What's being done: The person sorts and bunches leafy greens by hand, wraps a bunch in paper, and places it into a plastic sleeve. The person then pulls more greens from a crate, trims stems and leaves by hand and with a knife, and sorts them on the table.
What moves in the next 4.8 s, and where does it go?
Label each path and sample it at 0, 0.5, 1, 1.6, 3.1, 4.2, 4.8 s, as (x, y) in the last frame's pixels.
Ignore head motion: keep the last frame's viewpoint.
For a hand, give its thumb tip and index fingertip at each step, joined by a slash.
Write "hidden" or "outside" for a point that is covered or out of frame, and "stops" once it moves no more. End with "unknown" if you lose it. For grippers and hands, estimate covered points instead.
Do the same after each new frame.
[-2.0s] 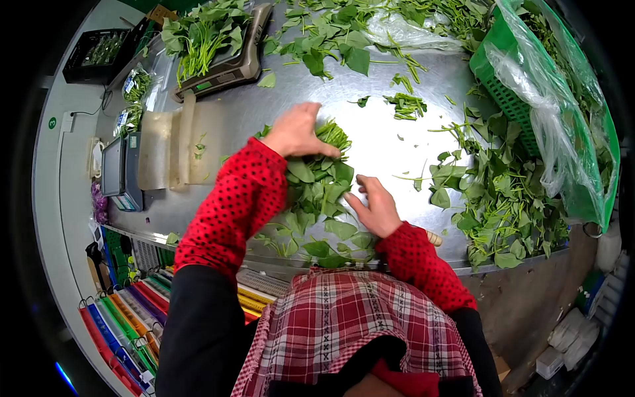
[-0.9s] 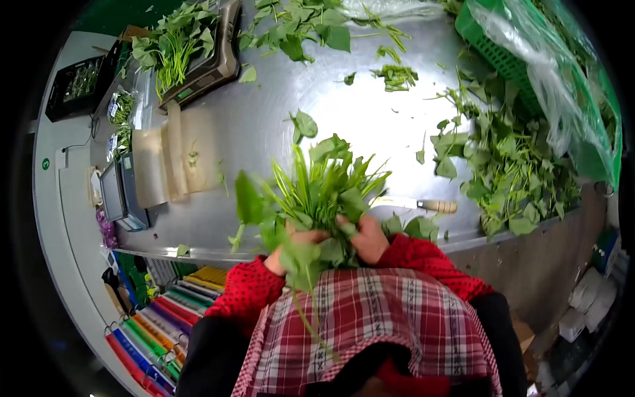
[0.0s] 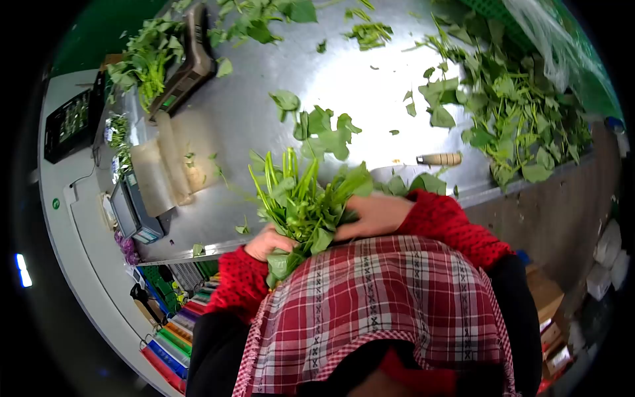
bunch of leafy greens: (303, 213) (301, 217) (302, 223) (309, 227) (313, 227) stops
left hand: (291, 248)/(305, 215) (300, 249)/(313, 217) (298, 261)/(312, 223) (304, 269)/(320, 224) (302, 269)/(322, 222) (303, 271)/(321, 218) (305, 272)/(322, 229)
right hand: (336, 234)/(326, 214) (358, 196)/(350, 184) (395, 132)/(397, 146) (329, 192)/(335, 188) (332, 168)/(326, 162) (360, 181)/(345, 176) (407, 117)/(407, 146)

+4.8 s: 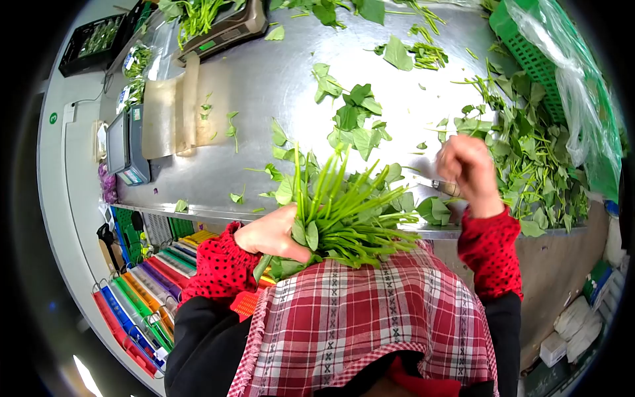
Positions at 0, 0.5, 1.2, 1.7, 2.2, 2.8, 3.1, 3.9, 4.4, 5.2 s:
bunch of leafy greens: (332, 220) (347, 227) (348, 226) (335, 221) (325, 217) (320, 212) (318, 213) (311, 211) (312, 208) hidden
left hand: (309, 258)/(340, 220) (305, 260)/(337, 231) (314, 258)/(347, 232) (315, 259)/(340, 211) (300, 253)/(327, 203) (305, 249)/(330, 208) (303, 250)/(327, 211) (301, 253)/(320, 217) (297, 250)/(314, 223) unknown
right hand: (455, 141)/(445, 166) (385, 89)/(378, 102) (350, 112)/(332, 103) (371, 167)/(367, 166) (433, 129)/(427, 125) (405, 183)/(410, 182) (413, 162)/(413, 165) (403, 146)/(407, 145) (368, 194)/(373, 185) (364, 171)/(363, 172)

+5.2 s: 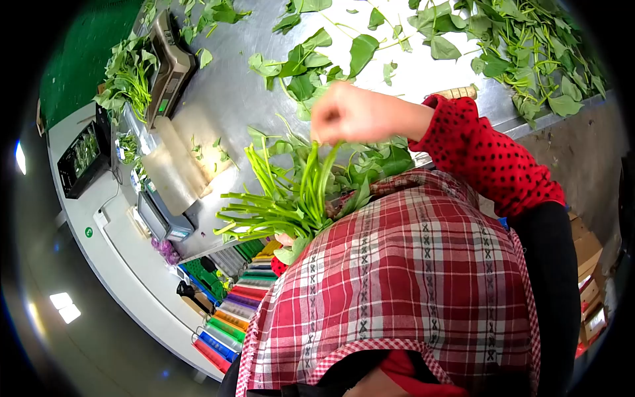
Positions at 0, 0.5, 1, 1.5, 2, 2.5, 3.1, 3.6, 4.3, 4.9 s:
bunch of leafy greens: hidden hidden hidden (286, 189) (303, 178) (338, 30) (154, 13) (293, 142) (277, 148) (243, 153)
right hand: (316, 136)/(320, 136) (297, 156)/(307, 161) (289, 157)/(306, 161) (301, 189)/(278, 113) (268, 191)/(253, 145) unknown

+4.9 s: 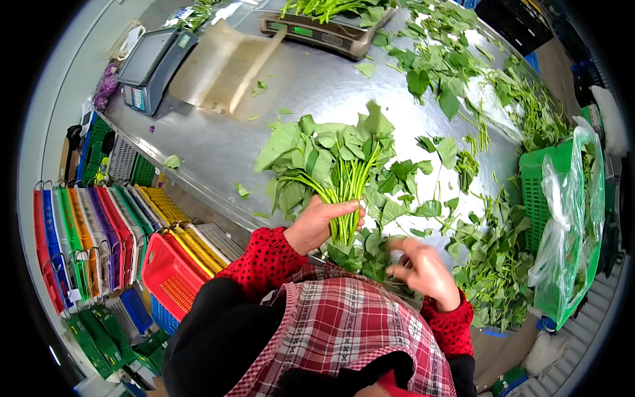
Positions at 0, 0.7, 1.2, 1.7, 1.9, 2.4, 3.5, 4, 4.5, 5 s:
bunch of leafy greens: (332, 171) (277, 80) outside outside stops
small handful of leafy stems: hidden hidden hidden hidden hidden hidden outside outside (324, 40) (342, 117)
tan wrapping sheet: (223, 69) (223, 69) (223, 69) (223, 69) (233, 76) (247, 98) (177, 41) (177, 41) (177, 41) (212, 82)
left hand: (354, 201)/(358, 196) (295, 135)/(301, 120) outside outside (267, 20)/(258, 15) (250, 140)/(236, 124) outside outside (270, 85)/(277, 71) (239, 82)/(238, 72)
right hand: (391, 268)/(392, 250) (377, 229)/(380, 225) (328, 224)/(331, 227) (329, 200)/(336, 202) (284, 197)/(294, 186) (303, 178)/(318, 170) (280, 146)/(291, 145) outside (283, 52)/(283, 56) (317, 131)/(336, 135)

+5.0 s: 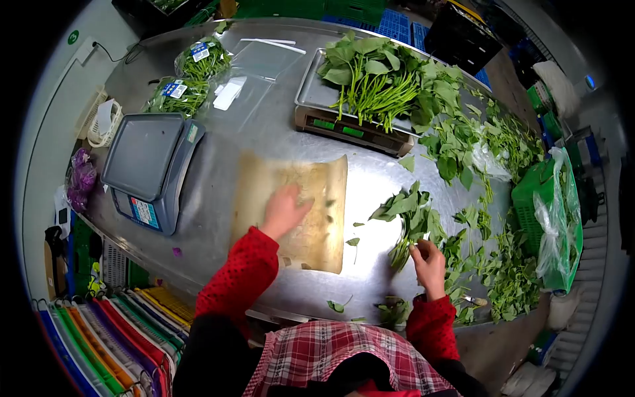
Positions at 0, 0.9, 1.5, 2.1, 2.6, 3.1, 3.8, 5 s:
bunch of leafy greens: (377, 81) (372, 81) (282, 211) (289, 214) (318, 238) (351, 294) (355, 295) (336, 314)
tan wrapping sheet: (291, 211) (292, 207) (292, 207) (286, 210) (307, 203) (349, 281) (353, 287) (337, 301)
clear plastic sleeve: (250, 81) (250, 81) (250, 81) (250, 81) (250, 81) (252, 78) (255, 105) (288, 180)
left hand: (310, 202)/(298, 187) (364, 89)/(357, 98) (265, 183)/(278, 170) (258, 184)/(258, 193) (318, 231)/(278, 199) (248, 114)/(241, 114) (217, 137)/(220, 138) (297, 240)/(296, 234)
right hand: (412, 246)/(420, 243) (371, 98)/(370, 103) (314, 208)/(298, 183) (336, 181)/(329, 190) (304, 201)/(328, 170) (342, 289)/(377, 253) (352, 292)/(377, 265) (332, 306)/(366, 281)

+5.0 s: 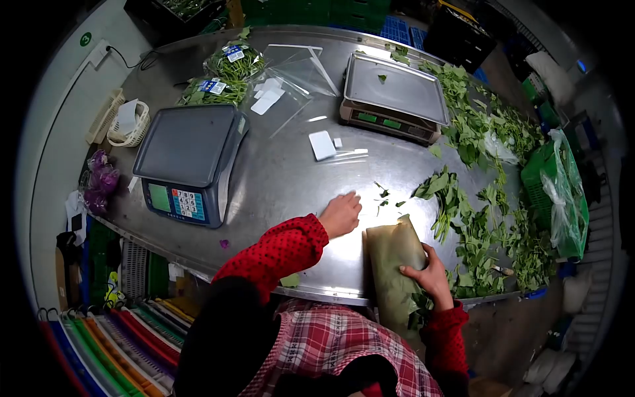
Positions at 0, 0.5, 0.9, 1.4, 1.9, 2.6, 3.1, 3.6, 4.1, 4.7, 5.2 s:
bunch of leafy greens: (402, 280) (401, 282) (402, 283) (368, 271) (342, 261) (336, 255) (347, 245) (397, 226) (368, 238) (358, 286) (338, 250)
tan wrapping sheet: (395, 273) (394, 275) (396, 274) (359, 267) (326, 251) (333, 244) (340, 242) (401, 233) (381, 246) (390, 228) (402, 91)
clear plastic sleeve: (335, 169) (327, 168) (331, 169) (335, 190) (316, 190) (337, 225) (344, 230) (384, 213) (356, 239) (357, 262) (336, 225)
left hand: (358, 217)/(356, 211) (350, 209)/(347, 205) (344, 202)/(345, 201) (367, 214)/(370, 206) (298, 239)/(299, 239) (302, 259)/(322, 242) (316, 301)/(339, 288) (302, 209)/(306, 133) (322, 226)/(333, 210) (331, 242)/(325, 242) (302, 164)/(293, 176)
right hand: (402, 269)/(423, 246) (404, 274)/(424, 250) (405, 275)/(427, 250) (362, 250)/(398, 202) (359, 225)/(364, 216) (372, 281)/(369, 262) (367, 307)/(371, 287) (486, 225)/(491, 191) (433, 200)/(439, 194) (430, 163)/(439, 158) (417, 216)/(410, 175)

